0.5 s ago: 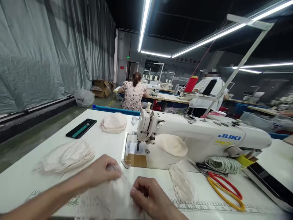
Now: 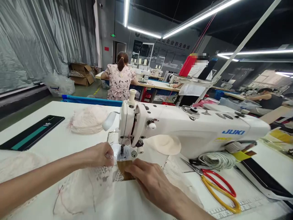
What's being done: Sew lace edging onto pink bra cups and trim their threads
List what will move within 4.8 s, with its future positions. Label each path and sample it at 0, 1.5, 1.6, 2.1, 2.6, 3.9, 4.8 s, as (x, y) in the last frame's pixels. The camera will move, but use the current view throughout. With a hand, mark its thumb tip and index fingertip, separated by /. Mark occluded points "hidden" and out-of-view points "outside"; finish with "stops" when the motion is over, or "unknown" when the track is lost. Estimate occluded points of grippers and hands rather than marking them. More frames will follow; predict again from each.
pale pink lace bra cup piece with mesh edge: (87, 191) (99, 148) (100, 148) (100, 146) (103, 148) (102, 145) (97, 151)
left hand: (112, 163)/(107, 165) (116, 158)/(121, 156) (116, 157)/(121, 155) (116, 157)/(120, 155) (112, 169)/(119, 166) (115, 166)/(121, 160) (83, 163)/(91, 172)
right hand: (137, 172)/(128, 175) (126, 168)/(123, 164) (126, 168)/(123, 163) (123, 172)/(123, 161) (122, 177)/(123, 166) (123, 178)/(125, 164) (97, 193)/(98, 171)

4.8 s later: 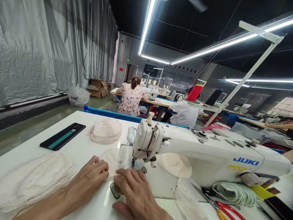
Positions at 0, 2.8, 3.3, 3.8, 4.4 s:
pale pink lace bra cup piece with mesh edge: (189, 202) (189, 202) outside hidden hidden
right hand: (113, 201)/(115, 179) outside outside unknown

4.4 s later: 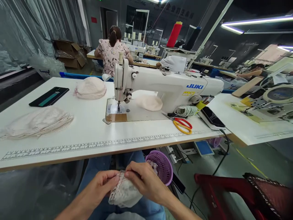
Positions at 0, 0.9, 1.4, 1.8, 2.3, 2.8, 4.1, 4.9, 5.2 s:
pale pink lace bra cup piece with mesh edge: (116, 188) (117, 186) (118, 193) (117, 200) (117, 201) (109, 201) (108, 200) (114, 207) (112, 209)
pale pink lace bra cup piece with mesh edge: (128, 192) (124, 195) (121, 197) (120, 202) (120, 203) (111, 203) (110, 203) (116, 210) (115, 211)
left hand: (126, 174)/(132, 178) (125, 183)/(129, 186) (120, 187)/(127, 188) (116, 186)/(116, 200) (113, 187)/(116, 195) (108, 188)/(106, 204) (106, 203)/(105, 208) (110, 207)/(107, 218) (113, 209)/(110, 219)
right hand: (127, 171)/(127, 178) (120, 177)/(121, 178) (124, 197)/(127, 185) (130, 217)/(135, 207) (132, 200)/(137, 199) (113, 206)/(117, 198) (120, 215)/(120, 203) (125, 207)/(122, 205) (122, 215)/(122, 211)

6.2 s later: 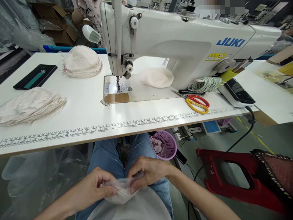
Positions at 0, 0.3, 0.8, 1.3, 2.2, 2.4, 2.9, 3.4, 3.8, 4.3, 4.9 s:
pale pink lace bra cup piece with mesh edge: (121, 191) (120, 191) (119, 190) (120, 190) (120, 187) (119, 189) (119, 190) (119, 190) (118, 190) (122, 170) (120, 177)
pale pink lace bra cup piece with mesh edge: (123, 194) (121, 194) (121, 193) (121, 193) (121, 191) (121, 193) (121, 194) (120, 194) (119, 194) (124, 167) (123, 173)
left hand: (121, 190)/(120, 195) (120, 186)/(118, 196) (120, 185)/(112, 197) (121, 184)/(114, 196) (117, 191)/(112, 195) (118, 192)/(113, 195) (118, 191)/(114, 195) (119, 186)/(110, 197) (119, 183)/(108, 196) (109, 188)/(116, 186) (109, 193)/(116, 187)
right hand: (131, 196)/(129, 191) (123, 196)/(127, 190) (124, 190)/(124, 187) (125, 185)/(123, 185) (126, 192)/(126, 185) (128, 188)/(126, 185) (131, 197)/(125, 188) (128, 197)/(127, 188) (127, 188)/(129, 185) (132, 177)/(133, 187) (132, 183)/(129, 188)

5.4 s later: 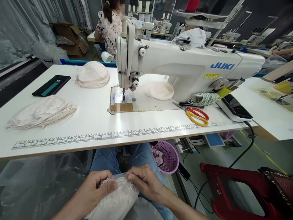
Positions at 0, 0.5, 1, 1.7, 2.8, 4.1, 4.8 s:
pale pink lace bra cup piece with mesh edge: (114, 200) (102, 159) (129, 107) (124, 125) (120, 126) (129, 131) (129, 130)
pale pink lace bra cup piece with mesh edge: (121, 198) (168, 106) (173, 112) stops
left hand: (119, 180)/(108, 193) (120, 150)/(113, 154) (114, 107)/(116, 114) (104, 139)/(117, 138) (104, 142)/(117, 138) (103, 144)/(118, 138) (120, 147)/(127, 141)
right hand: (127, 175)/(130, 187) (165, 111)/(166, 97) (143, 109)/(146, 115) (117, 134)/(119, 134) (118, 132)/(117, 134) (171, 162)/(163, 165) (132, 145)/(134, 149)

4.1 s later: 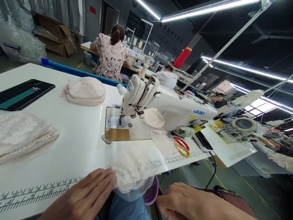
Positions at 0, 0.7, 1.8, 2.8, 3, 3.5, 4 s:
pale pink lace bra cup piece with mesh edge: (130, 171) (131, 170) outside outside outside outside outside
left hand: (96, 196)/(117, 183) (121, 198)/(131, 189) outside outside outside outside outside
right hand: (177, 213)/outside (136, 194)/(137, 199) outside outside outside (157, 217)/(155, 207) outside

